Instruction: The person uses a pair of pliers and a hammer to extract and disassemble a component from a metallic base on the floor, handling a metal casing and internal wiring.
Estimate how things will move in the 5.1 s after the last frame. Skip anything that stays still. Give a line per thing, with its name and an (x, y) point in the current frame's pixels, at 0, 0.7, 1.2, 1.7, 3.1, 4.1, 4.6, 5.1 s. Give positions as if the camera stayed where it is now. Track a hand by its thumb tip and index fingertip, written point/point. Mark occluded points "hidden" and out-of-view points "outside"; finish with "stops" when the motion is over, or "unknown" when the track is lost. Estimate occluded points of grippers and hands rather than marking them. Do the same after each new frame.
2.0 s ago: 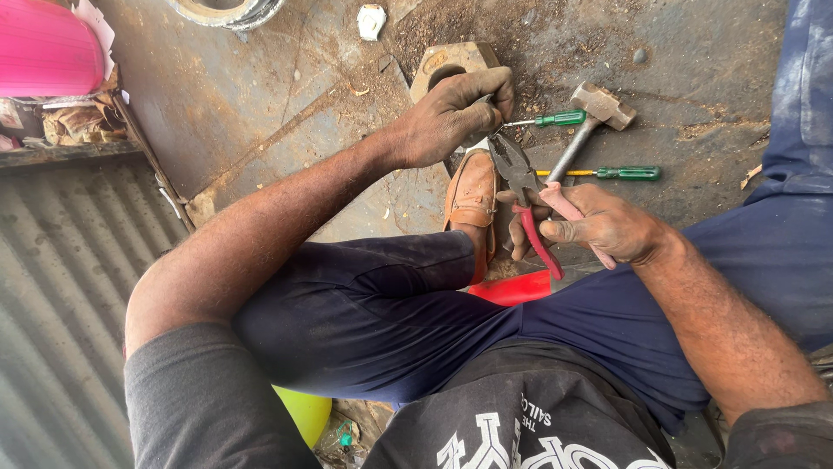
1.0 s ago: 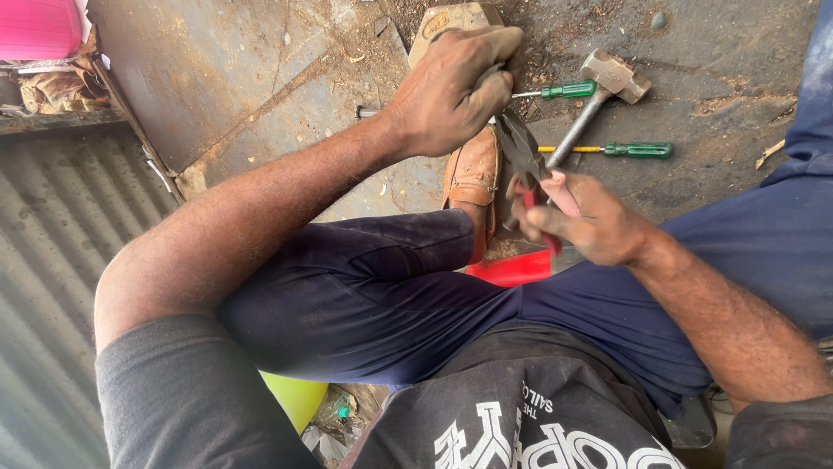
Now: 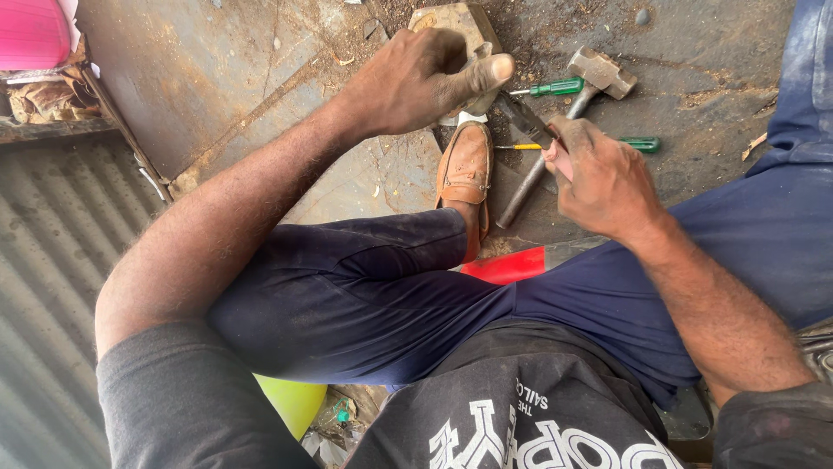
pliers with red and pink handles: (544, 135) (542, 154) (543, 175) (548, 155) (549, 158) (596, 178) hidden hidden
round metal motor casing: (479, 76) (509, 60) (496, 71) (472, 78) (488, 72) (545, 176) (557, 160) (560, 187)
left hand: (499, 80)/(456, 74) (468, 94)/(513, 4) (477, 81)/(492, 58) (507, 125)/(424, 110) (495, 104)/(487, 67) (553, 189)/(597, 112) (566, 205)/(576, 88) (497, 220)/(609, 130)
right hand: (553, 157)/(555, 119) (541, 197)/(530, 188) (544, 217)/(521, 202) (545, 199)/(538, 187) (549, 203)/(530, 194) (545, 180)/(570, 139) (549, 156)/(599, 107) (559, 201)/(555, 155)

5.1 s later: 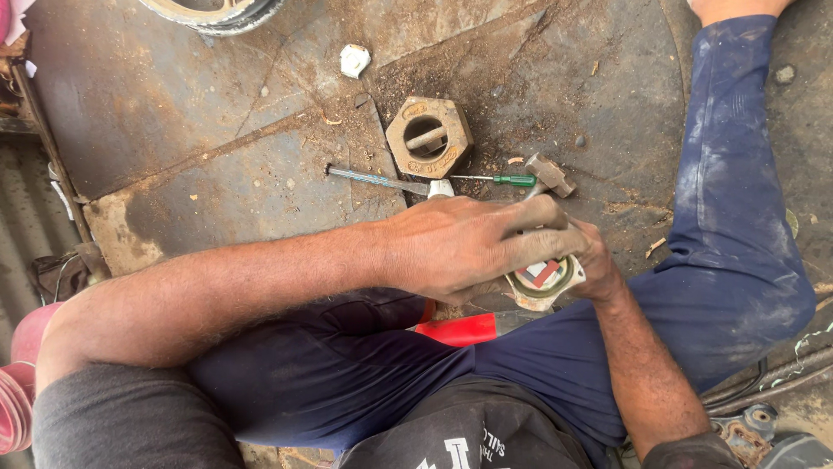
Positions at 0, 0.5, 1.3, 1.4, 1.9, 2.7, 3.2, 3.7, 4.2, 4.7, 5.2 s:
pliers with red and pink handles: hidden hidden hidden hidden (490, 239) (512, 211) (504, 211) (501, 213) (499, 218) (494, 229) (482, 212)
round metal motor casing: (543, 271) (539, 280) (543, 262) (541, 262) (479, 232) (451, 121) (457, 134) (463, 135) (462, 147) (462, 141) (457, 147)
left hand: (485, 289)/(586, 236) (481, 298)/(583, 248) (532, 312)/(566, 214) (533, 314)/(567, 214) (482, 261)/(473, 205) (443, 68)/(469, 120) (457, 76)/(480, 130) (466, 85)/(468, 138) (481, 126)/(481, 132) (487, 148)/(480, 116) (481, 144)/(462, 138)
right hand: (526, 277)/(526, 239) (526, 245)/(553, 213) (523, 282)/(525, 226) (533, 288)/(528, 229) (537, 194)/(531, 200) (508, 237)/(480, 211) (499, 239)/(476, 220) (496, 240)/(475, 238) (505, 243)/(468, 221) (506, 234)/(483, 228) (477, 234)/(463, 224)

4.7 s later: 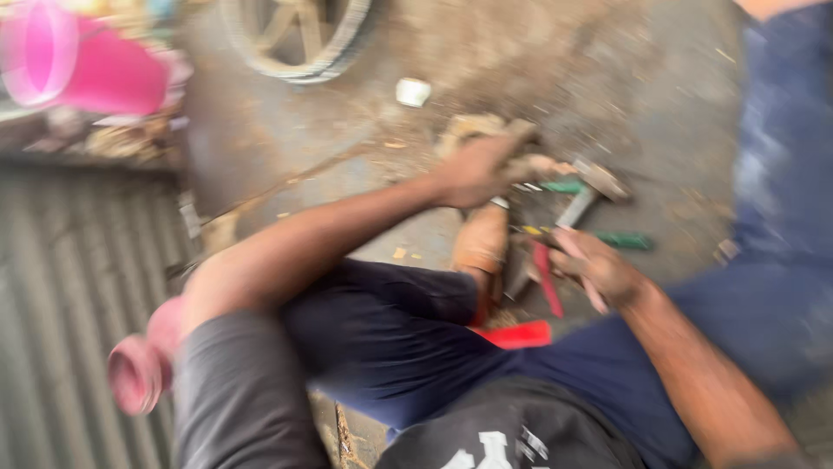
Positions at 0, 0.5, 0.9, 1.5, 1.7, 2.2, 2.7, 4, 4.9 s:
pliers with red and pink handles: (547, 250) (535, 237) (544, 221) (542, 246) (554, 237) (563, 243) (566, 229) (557, 249) (572, 234)
round metal motor casing: (515, 163) (513, 173) (517, 170) (525, 181) (527, 176) (525, 176) (518, 173) (528, 183) (529, 171)
left hand: (539, 167)/(534, 141) (535, 168)/(518, 165) (537, 175)/(520, 158) (530, 206)/(545, 150) (536, 204)/(537, 176) (523, 207)/(549, 148) (538, 192)/(490, 191) (535, 199)/(558, 167) (523, 210)/(527, 145)
right hand: (559, 254)/(536, 250) (531, 257)/(516, 248) (541, 247)/(547, 234) (544, 267)/(529, 258) (545, 264)/(541, 258) (560, 271)/(540, 258) (559, 245)/(566, 213) (560, 275)/(542, 265) (561, 254)/(564, 259)

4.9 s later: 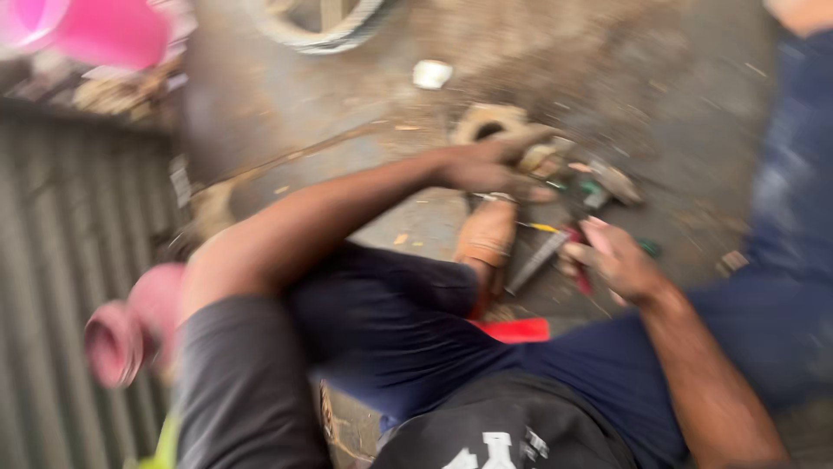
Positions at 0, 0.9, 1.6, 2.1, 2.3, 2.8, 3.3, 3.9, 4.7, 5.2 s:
pliers with red and pink handles: (582, 228) (569, 228) (570, 214) (582, 225) (573, 237) (572, 232) (572, 232) (572, 232) (601, 202) (561, 225)
round metal motor casing: (544, 159) (522, 169) (516, 166) (516, 165) (528, 165) (544, 156) (554, 176) (552, 128) (518, 133) (520, 143)
left hand: (537, 199)/(543, 132) (561, 135)/(547, 146) (551, 153)/(515, 182) (535, 125)/(527, 164) (546, 124)/(545, 162) (561, 142)/(559, 144) (577, 182)/(571, 180) (565, 140)/(584, 128) (517, 110)/(544, 112) (533, 169)/(536, 139)
right hand: (568, 248)/(570, 252) (564, 246)/(572, 213) (570, 222)/(591, 192) (593, 248)/(603, 227) (583, 258)/(595, 235) (589, 176)/(583, 179) (581, 187)/(579, 184) (608, 190)/(613, 178) (592, 220)/(583, 205) (557, 261)/(540, 222)

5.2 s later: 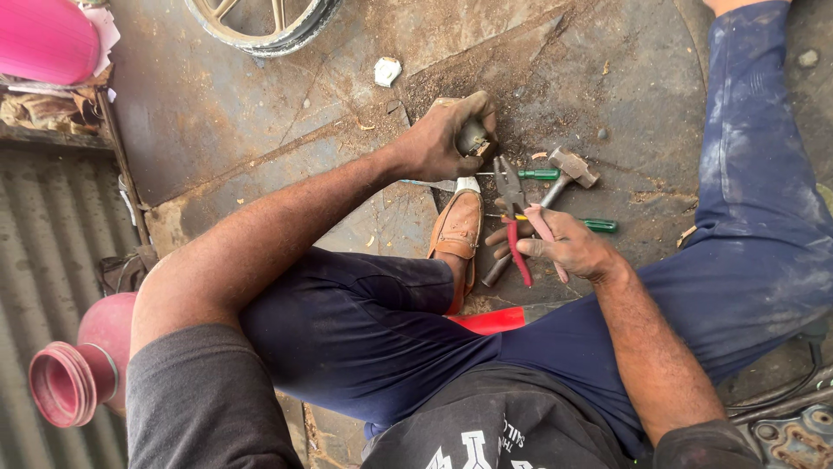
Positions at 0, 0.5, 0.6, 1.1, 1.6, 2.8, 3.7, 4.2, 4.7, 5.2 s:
pliers with red and pink handles: (519, 211) (513, 209) (512, 210) (511, 212) (532, 191) (517, 218) (516, 225) (508, 228) (501, 231) (501, 228)
round metal motor casing: (472, 137) (480, 144) (479, 145) (478, 147) (471, 156) (484, 154) (483, 162) (482, 167) (473, 177) (479, 168)
left hand: (488, 161)/(488, 131) (479, 171)/(493, 138) (478, 171)/(492, 139) (470, 165)/(492, 137) (480, 159)/(481, 142) (470, 170)/(502, 146) (480, 193)/(500, 157) (471, 190)/(497, 156) (477, 171)/(498, 150) (457, 196)/(466, 165)
right hand: (520, 246)/(501, 212) (512, 247)/(490, 233) (516, 247)/(493, 231) (512, 239)/(488, 229) (513, 219)/(510, 223) (510, 247)/(501, 250) (513, 255)/(503, 259) (510, 257)/(479, 242) (492, 264)/(487, 253) (498, 246)/(500, 241)

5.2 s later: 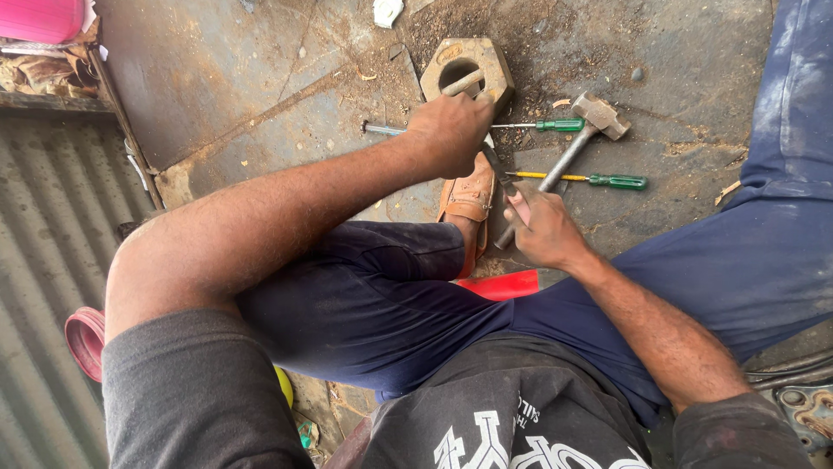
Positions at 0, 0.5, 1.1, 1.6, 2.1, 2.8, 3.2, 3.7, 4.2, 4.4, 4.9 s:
pliers with red and pink handles: (510, 190) (525, 184) (533, 163) (525, 195) (515, 185) (525, 172) (532, 172) (544, 187) (531, 188) (542, 167) (531, 184)
round metal motor casing: (482, 124) (488, 112) (491, 118) (498, 112) (475, 118) (494, 110) (505, 104) (501, 105) (495, 106) (489, 107) (490, 130)
left hand: (461, 156)/(470, 118) (500, 148)/(517, 79) (515, 99)/(471, 127) (519, 140)/(516, 87) (497, 141)/(503, 90) (518, 104)/(503, 106) (516, 123)/(511, 104) (537, 125)/(528, 111) (511, 122)/(521, 98) (520, 104)/(495, 111) (516, 151)/(518, 102)
right hand: (508, 209)/(510, 203) (517, 218)/(510, 214) (537, 181)/(546, 160) (521, 229)/(515, 219) (519, 214)/(519, 200) (515, 201)/(512, 193) (531, 197)/(532, 192) (539, 210)/(540, 194) (521, 219)/(516, 213) (540, 193)/(541, 170) (523, 213)/(520, 208)

